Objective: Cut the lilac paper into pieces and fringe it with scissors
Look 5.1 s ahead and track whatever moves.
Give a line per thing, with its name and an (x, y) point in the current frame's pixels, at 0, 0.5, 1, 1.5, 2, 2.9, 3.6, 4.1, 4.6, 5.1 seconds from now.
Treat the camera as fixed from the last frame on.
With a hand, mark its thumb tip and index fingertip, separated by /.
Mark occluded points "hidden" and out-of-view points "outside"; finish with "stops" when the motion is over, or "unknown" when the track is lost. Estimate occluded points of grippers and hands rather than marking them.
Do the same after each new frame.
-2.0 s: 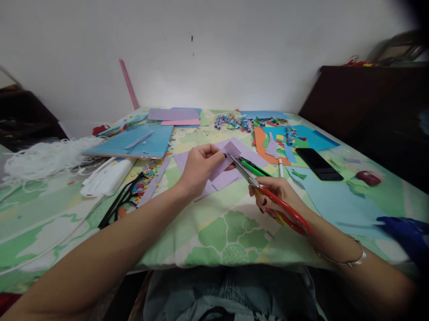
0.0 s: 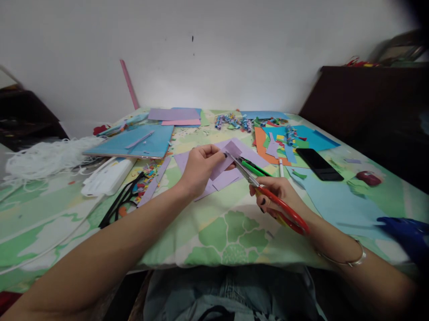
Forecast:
right hand: (252, 202)/(254, 197) (252, 201)/(255, 197) (260, 205)/(255, 197) (261, 206)/(255, 197) (258, 205)/(256, 197) (257, 205)/(255, 197) (254, 205)/(255, 198) (251, 201)/(254, 197) (261, 206)/(255, 197) (264, 205)/(254, 198)

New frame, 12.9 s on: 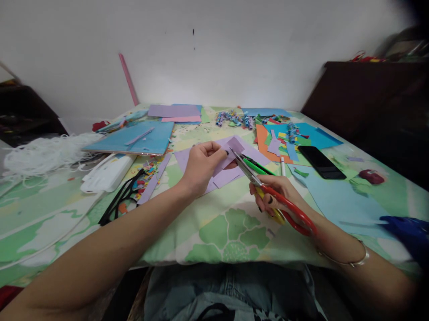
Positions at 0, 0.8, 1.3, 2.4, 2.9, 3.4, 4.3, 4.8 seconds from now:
red and yellow handled scissors: (263, 189) (262, 187) (262, 187) (272, 176) (280, 156) (283, 103) (267, 122) (271, 119)
lilac paper strip: (227, 155) (226, 155) (226, 156) (219, 151) (229, 136) (243, 85) (242, 85) (245, 84)
left hand: (231, 152)/(226, 156) (231, 151)/(226, 155) (230, 152)/(226, 155) (225, 148)/(218, 150) (235, 133)/(224, 139) (253, 83)/(243, 90) stops
right hand: (266, 203)/(256, 195) (256, 202)/(258, 197) (255, 201)/(258, 198) (269, 178)/(262, 183) (276, 153)/(262, 154) (272, 101)/(271, 112) (268, 117)/(259, 136) (271, 115)/(259, 133)

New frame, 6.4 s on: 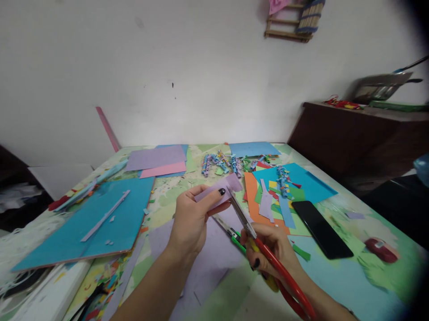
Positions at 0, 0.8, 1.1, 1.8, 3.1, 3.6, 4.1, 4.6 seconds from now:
right hand: (251, 263)/(245, 249) (244, 262)/(245, 250) (245, 263)/(246, 250) (247, 263)/(244, 249) (243, 261)/(246, 251) (242, 258)/(246, 250) (241, 260)/(247, 250) (250, 260)/(237, 245)

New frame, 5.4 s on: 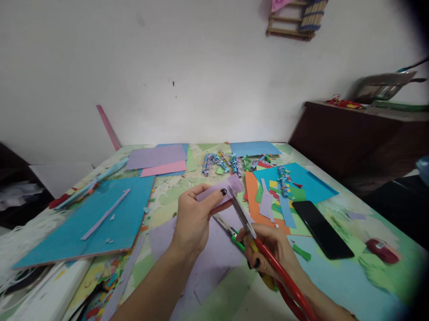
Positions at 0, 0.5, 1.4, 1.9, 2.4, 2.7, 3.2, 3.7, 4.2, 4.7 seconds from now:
right hand: (249, 261)/(238, 244) (247, 260)/(238, 244) (242, 262)/(245, 250) (246, 260)/(241, 248) (247, 259)/(240, 246) (248, 259)/(240, 246) (244, 260)/(244, 250) (239, 262)/(247, 252) (248, 261)/(244, 250) (245, 260)/(245, 250)

